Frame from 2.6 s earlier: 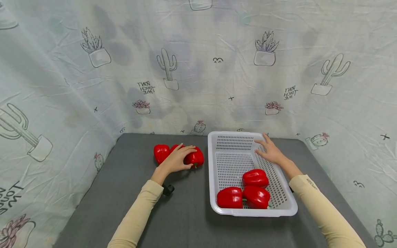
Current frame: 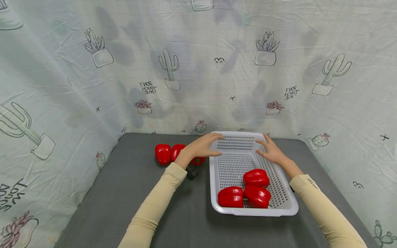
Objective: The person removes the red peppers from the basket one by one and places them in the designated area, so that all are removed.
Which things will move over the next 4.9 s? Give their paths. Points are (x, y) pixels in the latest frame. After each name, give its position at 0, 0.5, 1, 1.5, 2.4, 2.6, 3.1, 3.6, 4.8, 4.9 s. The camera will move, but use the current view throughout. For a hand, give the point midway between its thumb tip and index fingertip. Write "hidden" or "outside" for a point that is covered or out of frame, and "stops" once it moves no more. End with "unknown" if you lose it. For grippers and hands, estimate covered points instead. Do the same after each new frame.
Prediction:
red bell pepper: (256, 178) (256, 178) (256, 178) (256, 178) (257, 179) (257, 178) (255, 176) (255, 171) (239, 164) (237, 163)
left hand: (222, 147) (239, 153) (249, 162) (255, 173) (258, 178) (259, 178) (258, 177) (255, 171) (239, 165) (236, 164)

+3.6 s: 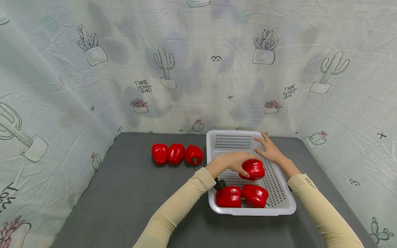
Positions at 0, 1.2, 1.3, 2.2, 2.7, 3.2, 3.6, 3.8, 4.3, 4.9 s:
red bell pepper: (252, 169) (238, 163) (235, 163) (214, 157) (200, 159) (187, 165) (175, 170) (167, 171) (157, 171) (153, 172)
left hand: (253, 170) (237, 164) (234, 163) (210, 159) (196, 161) (182, 167) (170, 170) (164, 171) (154, 171) (148, 171)

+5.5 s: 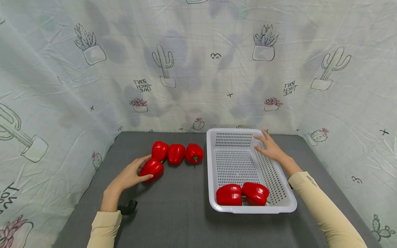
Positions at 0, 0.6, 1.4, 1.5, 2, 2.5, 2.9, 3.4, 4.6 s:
left hand: (148, 167) (154, 159) (174, 155) (181, 156) (200, 162) (215, 168) (229, 176) (239, 186) (236, 197)

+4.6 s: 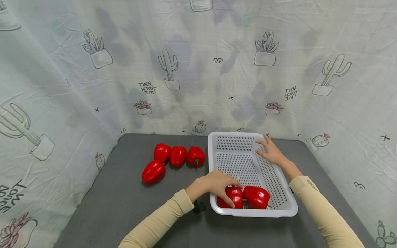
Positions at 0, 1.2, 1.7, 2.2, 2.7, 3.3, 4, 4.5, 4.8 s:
red bell pepper: (231, 197) (232, 185) (229, 176) (223, 170) (214, 165) (200, 167) (184, 169) (178, 175) (177, 176)
left hand: (237, 199) (235, 187) (229, 178) (221, 172) (210, 169) (196, 171) (182, 174) (176, 178) (176, 178)

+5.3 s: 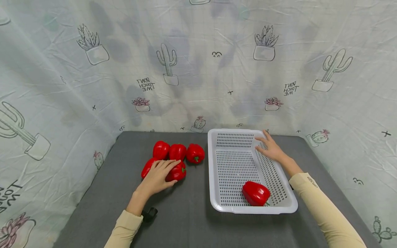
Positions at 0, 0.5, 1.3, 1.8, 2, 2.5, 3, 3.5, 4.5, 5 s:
left hand: (176, 173) (177, 172) (184, 167) (193, 165) (197, 165) (211, 167) (226, 173) (239, 172) (261, 175) (267, 184)

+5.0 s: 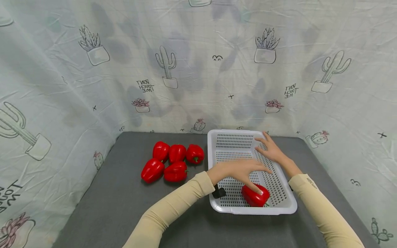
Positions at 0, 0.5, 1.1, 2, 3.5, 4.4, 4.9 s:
red bell pepper: (256, 195) (256, 195) (256, 195) (256, 195) (250, 179) (238, 169) (228, 162)
left hand: (266, 185) (266, 196) (262, 201) (261, 199) (253, 182) (236, 171) (224, 165)

